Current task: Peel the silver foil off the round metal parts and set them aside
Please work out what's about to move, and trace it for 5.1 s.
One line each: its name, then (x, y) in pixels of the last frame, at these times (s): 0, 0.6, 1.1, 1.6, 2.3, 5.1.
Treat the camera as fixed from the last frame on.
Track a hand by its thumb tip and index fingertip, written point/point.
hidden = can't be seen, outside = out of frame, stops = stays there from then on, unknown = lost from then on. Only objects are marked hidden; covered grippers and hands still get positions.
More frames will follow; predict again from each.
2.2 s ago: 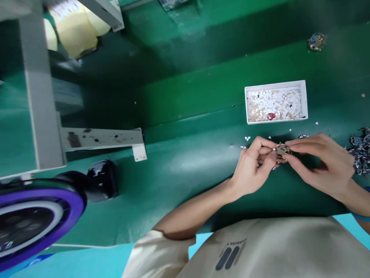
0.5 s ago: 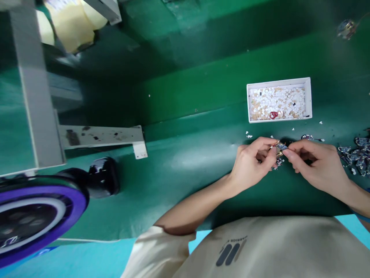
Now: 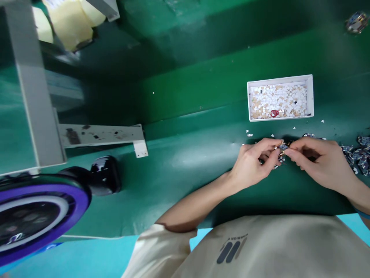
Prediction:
round metal part: (282, 148) (282, 151) (281, 152) (279, 148) (190, 86) (241, 74)
left hand: (280, 153)/(284, 145) (289, 159)/(284, 150) (287, 149)/(276, 150) (282, 148)/(277, 145) (189, 79)/(185, 80) (271, 162)/(275, 155)
right hand: (285, 151)/(289, 157) (283, 153)/(291, 154) (294, 142)/(281, 152) (285, 152)/(281, 148) (285, 147)/(276, 142) unknown

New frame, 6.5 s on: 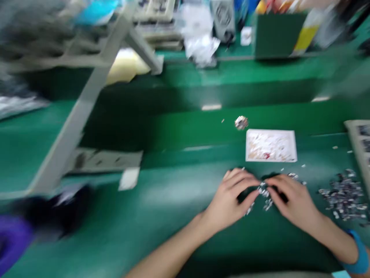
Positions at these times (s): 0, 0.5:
right hand: (269, 187)/(263, 183) (259, 194)/(257, 185)

